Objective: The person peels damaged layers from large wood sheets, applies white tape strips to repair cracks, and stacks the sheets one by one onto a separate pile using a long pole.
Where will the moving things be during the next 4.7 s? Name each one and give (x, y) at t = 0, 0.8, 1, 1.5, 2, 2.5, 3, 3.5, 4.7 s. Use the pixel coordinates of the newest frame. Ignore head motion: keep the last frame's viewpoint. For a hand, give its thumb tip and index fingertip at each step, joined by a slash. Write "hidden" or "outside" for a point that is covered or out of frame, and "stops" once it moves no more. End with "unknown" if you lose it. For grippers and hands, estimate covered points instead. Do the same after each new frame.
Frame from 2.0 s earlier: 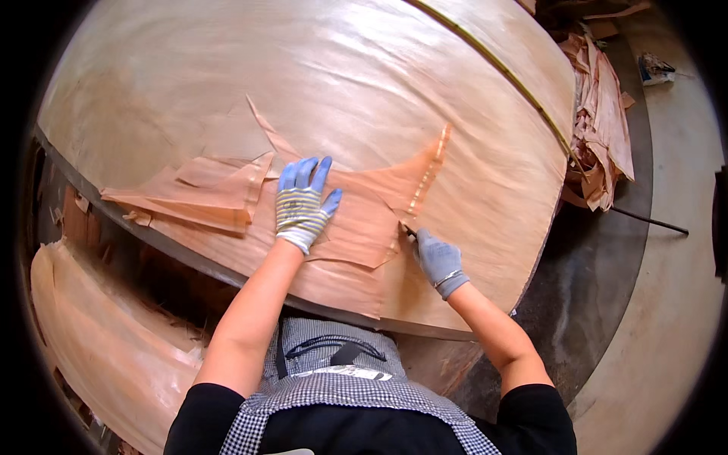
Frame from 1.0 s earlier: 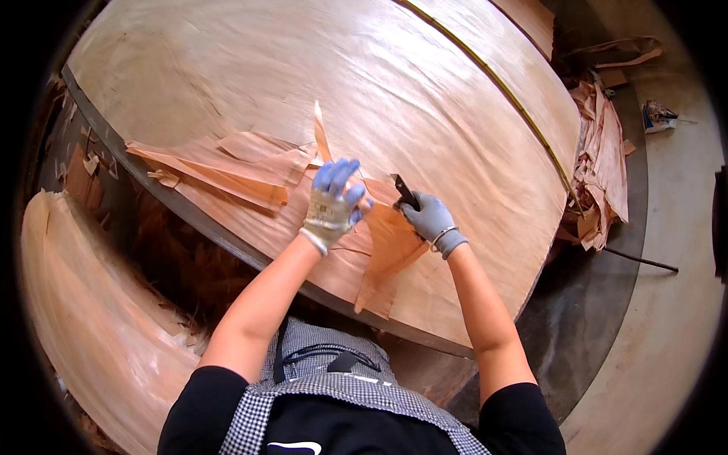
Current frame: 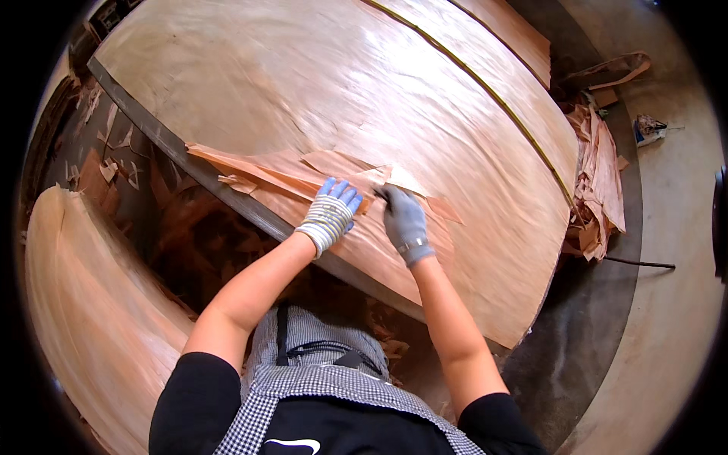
small dark knife: (381, 192) (412, 200) (421, 302) (464, 393) (507, 400) (518, 410) (553, 369) (581, 289) (568, 228)
long tapered veneer scrap: (279, 176) (167, 250) (174, 217) hidden hidden hidden hidden hidden hidden
white tape strip: hidden hidden hidden hidden hidden hidden (537, 250) (571, 274) (564, 254)
left hand: (351, 219)/(359, 194) (212, 321)/(206, 296) (276, 311)/(273, 304) (450, 372)/(455, 364) (508, 368)/(510, 362) (554, 292)/(552, 289) (535, 261)/(534, 252) (577, 292)/(575, 289) (565, 254)/(560, 251)
right hand: (389, 201)/(384, 191) (410, 207)/(406, 196) (422, 309)/(421, 295) (460, 395)/(460, 390) (506, 399)/(505, 396) (517, 408)/(515, 410) (553, 369)/(552, 368) (582, 293)/(581, 284) (567, 231)/(565, 232)

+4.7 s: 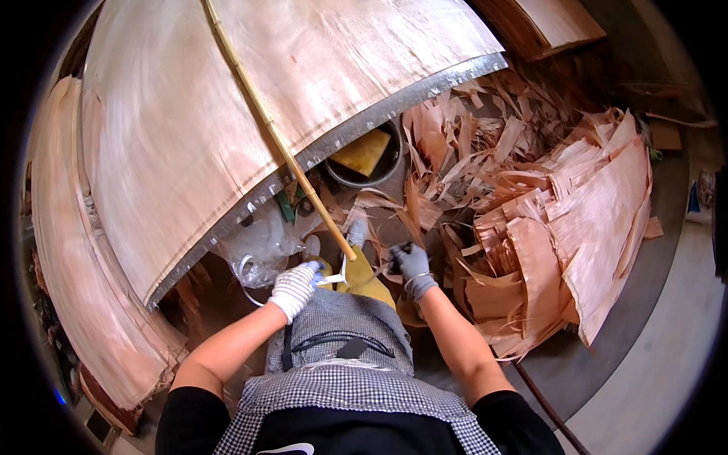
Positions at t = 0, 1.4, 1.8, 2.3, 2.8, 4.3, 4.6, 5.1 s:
small dark knife: (404, 248) hidden (286, 306) (142, 319) (98, 296) (76, 187) (101, 146) (107, 147)
white tape strip: (330, 280) (452, 215) (269, 318) (158, 345) (96, 301) (76, 184) (90, 164) (98, 159)
left hand: (321, 279)/(318, 267) (362, 212)/(371, 192) (271, 346)/(273, 338) (168, 357)/(164, 352) (95, 305)/(95, 300) (104, 130)/(106, 130) (105, 128)/(109, 113) (108, 126)/(115, 113)
right hand: (392, 249)/(390, 250) (493, 284)/(493, 286) (282, 326)/(288, 314) (137, 320)/(141, 324) (99, 304)/(99, 302) (74, 188)/(77, 185) (100, 140)/(102, 143) (107, 139)/(108, 143)

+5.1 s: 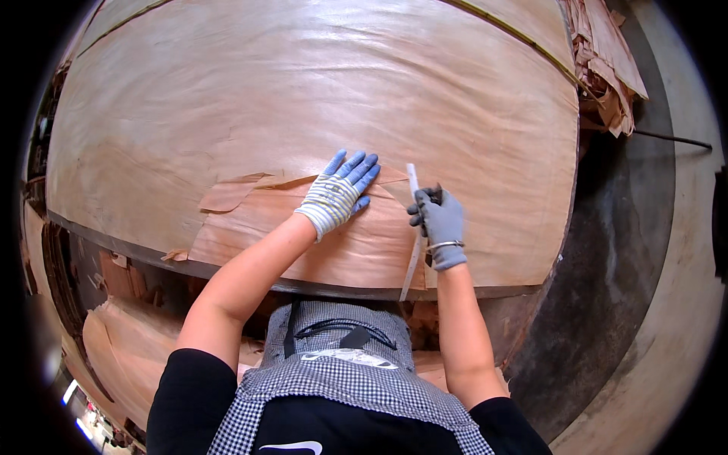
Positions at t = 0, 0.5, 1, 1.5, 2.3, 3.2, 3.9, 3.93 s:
small dark knife: (438, 195) (407, 177) (409, 215) (372, 181) (430, 276) (266, 202) (275, 179) (283, 175)
white tape strip: (416, 233) (397, 234) (401, 241) (366, 244) (384, 300) (308, 263) (285, 252) (288, 248)
left hand: (367, 197)/(377, 165) (369, 195)/(391, 165) (379, 214)/(396, 203) (326, 184)/(334, 158) (404, 271)/(422, 266) (199, 243)/(189, 225) (222, 222)/(219, 203) (222, 219)/(219, 199)
right hand: (419, 192)/(419, 196) (389, 175)/(390, 182) (397, 214)/(407, 217) (355, 181)/(355, 189) (418, 270)/(413, 274) (258, 211)/(262, 212) (266, 185)/(269, 189) (270, 183)/(274, 186)

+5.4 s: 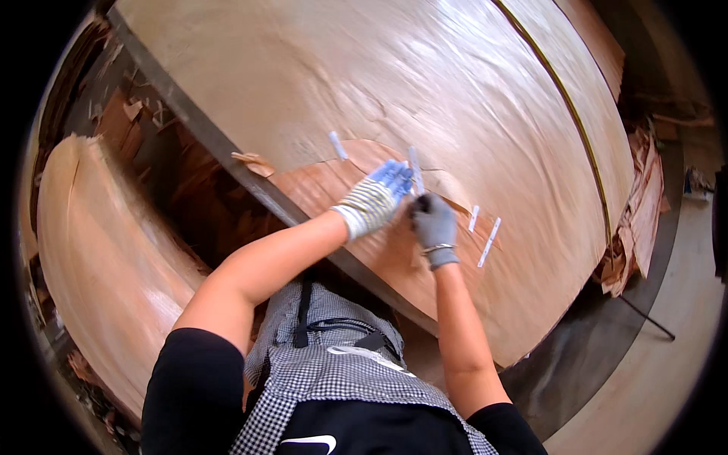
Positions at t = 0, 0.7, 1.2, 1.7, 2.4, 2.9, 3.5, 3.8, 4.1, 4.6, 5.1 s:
large wood veneer sheet: (421, 102) (421, 102) (421, 102) (421, 102) (421, 102) (425, 96) (444, 86) (445, 74) (451, 76) (449, 96) (506, 124)
small dark knife: (423, 204) (326, 169) (391, 183) (401, 145) (432, 241) (454, 340) (502, 313) (539, 317) (528, 342) (465, 351) (462, 395)
white tape strip: (416, 182) (302, 171) (371, 182) (378, 142) (420, 174) stops
ragged veneer scraps: hidden hidden hidden hidden hidden hidden (445, 307) (432, 255) (402, 254) (353, 293) hidden
left hand: (397, 200)/(410, 178) (258, 177)/(257, 156) (344, 194)/(352, 169) (329, 140)/(330, 112) (380, 223)/(396, 200) (397, 280)/(399, 275) (409, 311)/(430, 305) (409, 274)/(421, 248) (399, 252)/(403, 222) (335, 276)/(338, 252) (447, 361)/(459, 354)
right hand: (419, 201)/(420, 202) (317, 178)/(320, 182) (377, 187)/(375, 190) (385, 149)/(384, 153) (421, 240)/(427, 246) (450, 336)/(464, 328) (504, 311)/(506, 310) (541, 314)/(543, 313) (531, 340)/(535, 336) (465, 352)/(470, 344) (461, 399)/(465, 392)

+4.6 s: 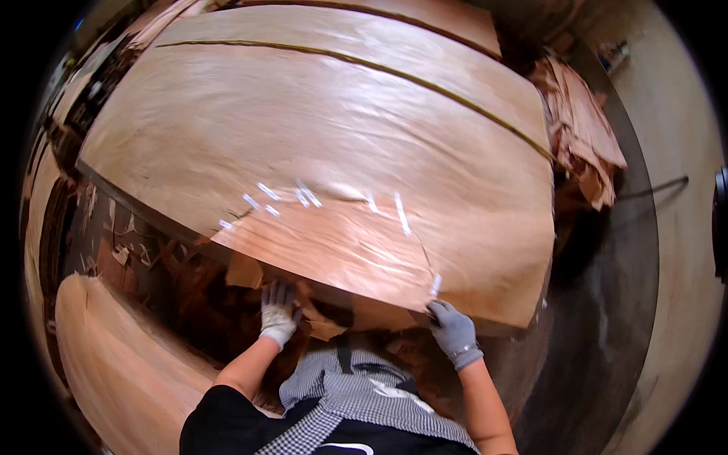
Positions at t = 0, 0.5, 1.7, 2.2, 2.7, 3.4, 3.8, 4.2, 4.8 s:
large wood veneer sheet: (330, 142) (380, 133) (380, 133) (380, 133) (380, 133) (380, 133) (349, 148) (354, 131) (389, 102)
long bamboo pole: (370, 65) (370, 65) (370, 65) (370, 65) (525, 112) (537, 207) (528, 373) (483, 329) (553, 199)
small dark knife: (432, 315) (499, 377) (600, 290) hidden hidden hidden hidden hidden hidden
left hand: (299, 311)/(291, 289) (444, 345)/(452, 332) (562, 258)/(564, 248) (570, 215)/(560, 208) (567, 158)/(566, 162) (567, 241)/(559, 245) (503, 326)/(492, 332) (545, 241)/(530, 241) (559, 306)/(553, 296)
right hand: (433, 316)/(432, 305) (501, 381)/(499, 372) (600, 291)/(598, 287) (596, 218)/(594, 216) (589, 170)/(585, 171) (587, 198)/(582, 195) (582, 227)/(577, 229) (578, 230)/(572, 229) (585, 211)/(582, 211)

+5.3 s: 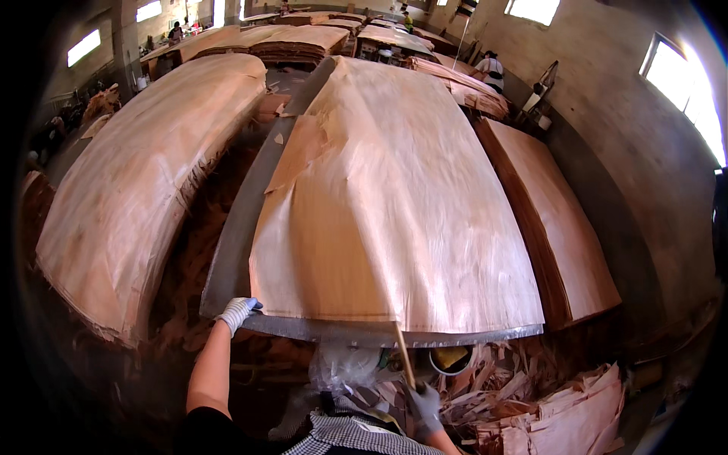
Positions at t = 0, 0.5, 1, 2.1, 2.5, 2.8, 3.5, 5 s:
large wood veneer sheet: (387, 171) (399, 170) (401, 174) (528, 224) (553, 230) (565, 239) (581, 245) (573, 256)
long bamboo pole: (404, 353) (452, 376) (405, 344) hidden hidden hidden hidden hidden
left hand: (260, 301)/(266, 307) (261, 302)/(265, 309) (263, 302)/(266, 308) (523, 314)/(518, 319) (556, 315)/(549, 318) (569, 309)/(563, 311) (560, 325)/(555, 329) (565, 320)/(560, 320)
right hand: (410, 390)/(412, 392) outside/(464, 451) (405, 359)/(404, 366) (601, 320)/(599, 319) (618, 315)/(617, 315) (629, 311)/(628, 310) (643, 295)/(642, 295) (622, 303)/(622, 301)

